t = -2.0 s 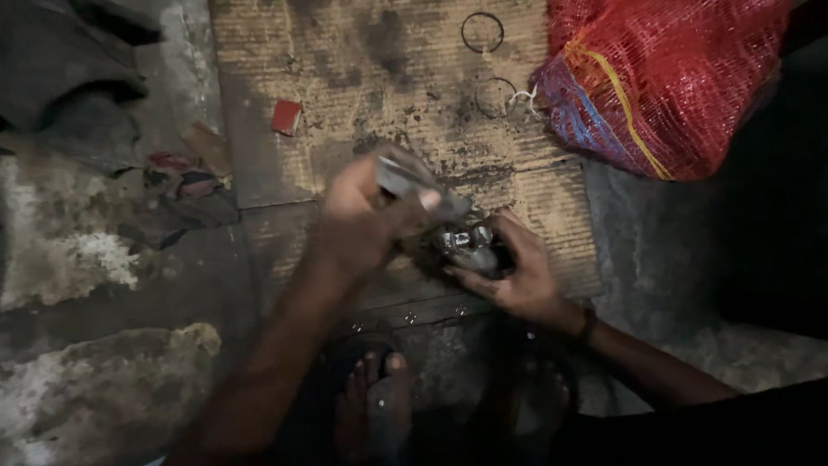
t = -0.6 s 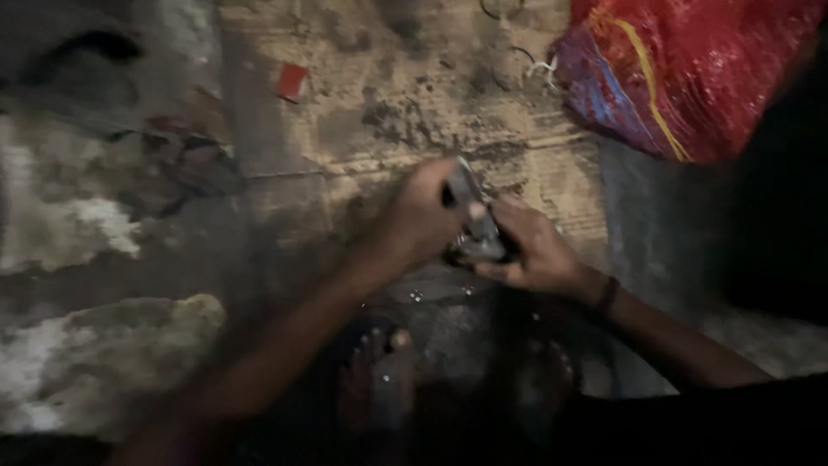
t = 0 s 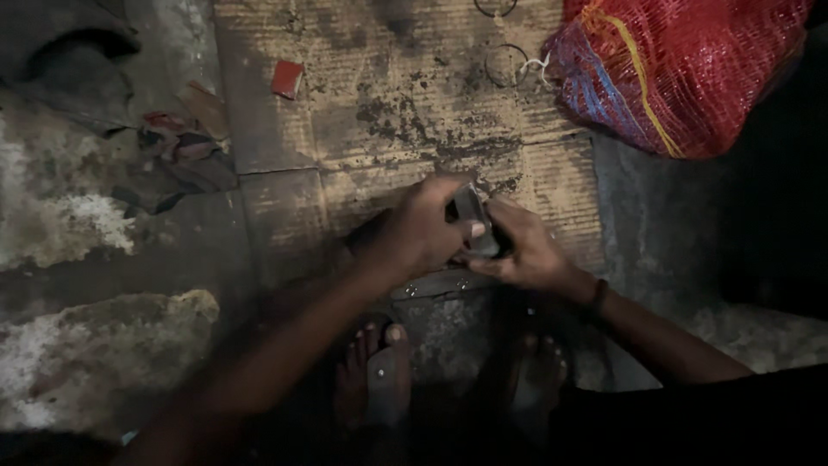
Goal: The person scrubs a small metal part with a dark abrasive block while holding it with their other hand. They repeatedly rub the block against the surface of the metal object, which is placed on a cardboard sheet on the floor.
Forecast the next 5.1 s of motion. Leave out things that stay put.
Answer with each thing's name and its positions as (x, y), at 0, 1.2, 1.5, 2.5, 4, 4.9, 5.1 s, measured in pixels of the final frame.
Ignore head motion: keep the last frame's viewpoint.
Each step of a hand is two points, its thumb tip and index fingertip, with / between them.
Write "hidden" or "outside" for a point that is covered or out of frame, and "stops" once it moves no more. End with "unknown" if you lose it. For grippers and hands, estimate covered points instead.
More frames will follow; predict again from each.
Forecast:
silver metal pipe housing: (489, 243) (479, 239) (475, 238) (480, 230) (484, 192) (473, 185) (475, 184)
flat metal scraper blade: (474, 217) (439, 214) (434, 211) (444, 211) hidden hidden hidden
left hand: (483, 221)/(470, 185) (459, 213)/(445, 209) (447, 212)/(438, 206) (461, 215)/(460, 206) (469, 186)/(463, 179) (406, 170)/(402, 163) (435, 177)/(438, 175)
right hand: (468, 265)/(470, 215) (456, 261)/(475, 220) (461, 262)/(473, 215) (469, 248)/(487, 212) (456, 207)/(467, 184) (456, 208)/(467, 170) (456, 213)/(468, 173)

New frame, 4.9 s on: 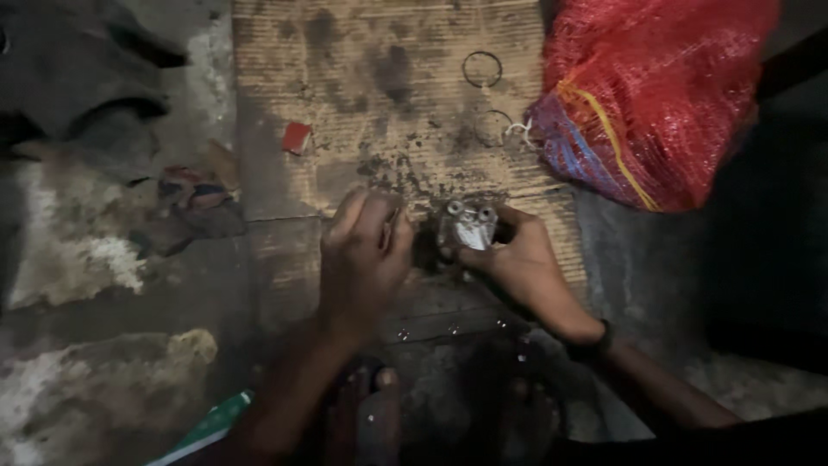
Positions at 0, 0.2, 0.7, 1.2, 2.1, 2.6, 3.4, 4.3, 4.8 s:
silver metal pipe housing: (471, 230) (472, 230) (476, 230) (470, 243) (471, 257) (467, 256) (472, 258) (473, 270) (464, 269)
flat metal scraper blade: hidden hidden hidden hidden hidden hidden (451, 233) (437, 250) (417, 228)
left hand: (409, 218)/(406, 212) (436, 225)/(439, 223) (404, 217)/(407, 219) (426, 254)/(434, 233) (445, 259)/(451, 238) (380, 213)/(386, 204) (444, 256)/(447, 241) (441, 253)/(441, 240) (435, 240)/(427, 234)
right hand: (455, 252)/(465, 216) (456, 256)/(466, 219) (460, 255)/(472, 214) (452, 251)/(461, 240) (453, 272)/(464, 250) (452, 271)/(456, 249) (456, 279)/(466, 252) (462, 286)/(465, 266) (456, 284)/(464, 256)

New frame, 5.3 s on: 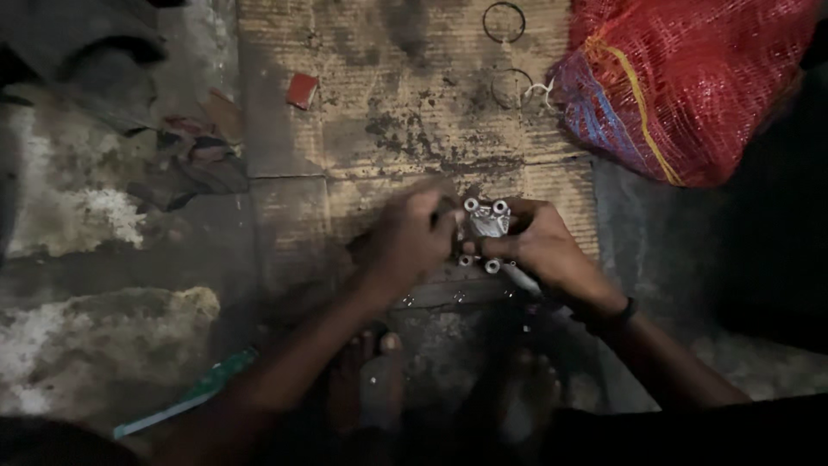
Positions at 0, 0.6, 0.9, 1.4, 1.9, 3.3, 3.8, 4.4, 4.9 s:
silver metal pipe housing: (488, 233) (509, 242) (512, 245) (518, 249) (510, 235) (501, 216) (511, 231) (502, 246) (512, 229)
flat metal scraper blade: (446, 214) (362, 176) (442, 206) (482, 234) hidden (475, 226) (467, 225) (473, 243) (484, 239)
left hand: (458, 211)/(453, 202) (380, 171)/(374, 172) (461, 202)/(455, 206) (487, 231)/(480, 228) (498, 236)/(498, 231) (489, 231)/(479, 228) (479, 222)/(475, 224) (475, 243)/(477, 240) (502, 240)/(502, 227)
right hand: (472, 246)/(485, 223) (511, 201)/(494, 223) (514, 191)/(489, 215) (525, 184)/(490, 203) (521, 184)/(493, 202) (497, 199)/(486, 196) (526, 182)/(485, 196) (528, 188)/(501, 200) (537, 182)/(500, 187)

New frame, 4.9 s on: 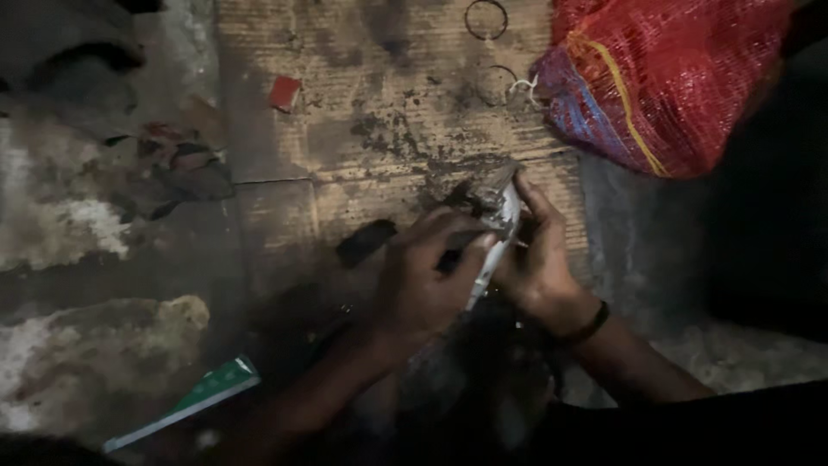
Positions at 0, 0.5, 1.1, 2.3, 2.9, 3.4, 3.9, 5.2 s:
silver metal pipe housing: (498, 227) (504, 203) (504, 227) (494, 238) (484, 252) (494, 249) (494, 256) (503, 232)
flat metal scraper blade: (471, 238) (480, 232) (482, 230) (462, 223) (468, 226) (479, 226) (480, 235) (476, 210)
left hand: (488, 239)/(489, 226) (487, 241)/(484, 233) (486, 235)/(485, 224) (472, 219)/(473, 220) (465, 217)/(465, 212) (490, 228)/(486, 217) (481, 217)/(481, 195) (481, 211)/(478, 210)
right hand: (523, 179)/(486, 184) (532, 160)/(504, 170) (529, 181)/(484, 193) (516, 177)/(492, 187) (503, 190)/(479, 202) (511, 187)/(484, 203) (500, 196)/(475, 215) (517, 173)/(488, 193)

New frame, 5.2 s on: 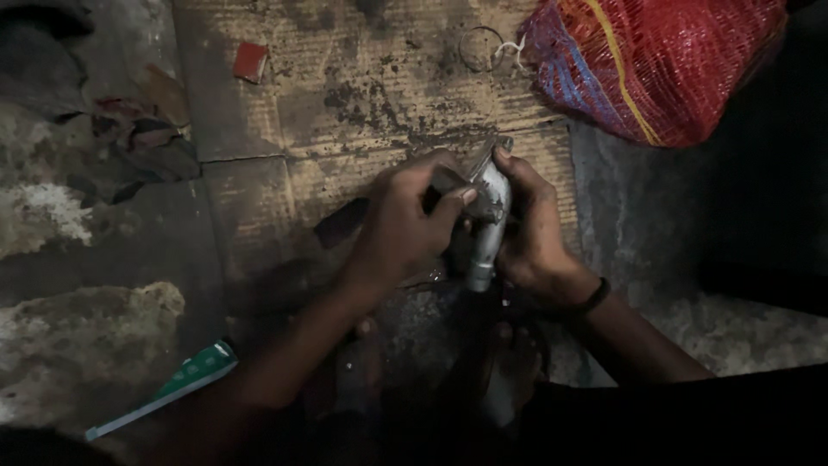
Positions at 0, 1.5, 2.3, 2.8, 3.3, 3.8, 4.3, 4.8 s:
silver metal pipe housing: (489, 214) (494, 230) (501, 232) (512, 233) (492, 234) (497, 236) (486, 236) (472, 235)
flat metal scraper blade: (459, 192) (471, 214) (474, 221) (471, 235) (469, 247) (469, 232) hidden hidden
left hand: (465, 193)/(462, 192) (466, 219)/(471, 208) (471, 225)/(474, 213) (441, 215)/(453, 200) (475, 257)/(482, 252) (472, 239)/(472, 232) (469, 247)/(481, 238) (436, 260)/(458, 229)
right hand: (503, 152)/(473, 173) (538, 175)/(501, 189) (536, 177)/(501, 183) (549, 176)/(508, 185) (525, 164)/(492, 181) (526, 163)/(488, 181) (516, 172)/(482, 180) (500, 184)/(482, 185)

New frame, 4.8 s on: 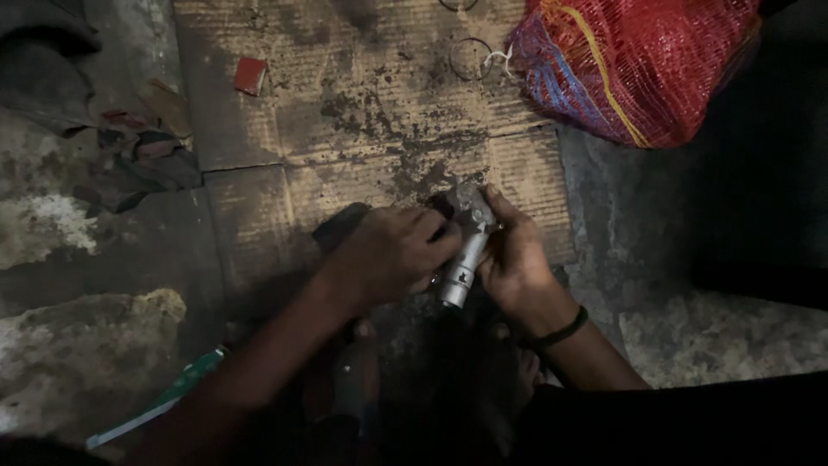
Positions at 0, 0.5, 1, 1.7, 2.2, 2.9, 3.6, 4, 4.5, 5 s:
silver metal pipe housing: (468, 242) (469, 247) (458, 251) (469, 225) (543, 172) (536, 105) (513, 47) (496, 70) (543, 12) (506, 45)
dark abrasive block: (340, 227) (340, 227) (340, 227) (340, 227) (321, 198) (229, 137) outside outside (331, 34) outside
left hand: (432, 268)/(452, 236) (374, 201)/(379, 175) (414, 257)/(429, 241) (339, 228)/(339, 195) (322, 232)/(341, 199) (278, 147)/(267, 114) outside (479, 9)/outside (374, 87)/(372, 44) outside
right hand: (493, 191)/(476, 193) (496, 193)/(480, 198) (478, 201)/(454, 207) (465, 261)/(468, 261) (537, 204)/(559, 190) (537, 172)/(519, 136) (554, 99)/(534, 113) (515, 124)/(500, 131) (559, 67)/(523, 70) (524, 92)/(482, 104)

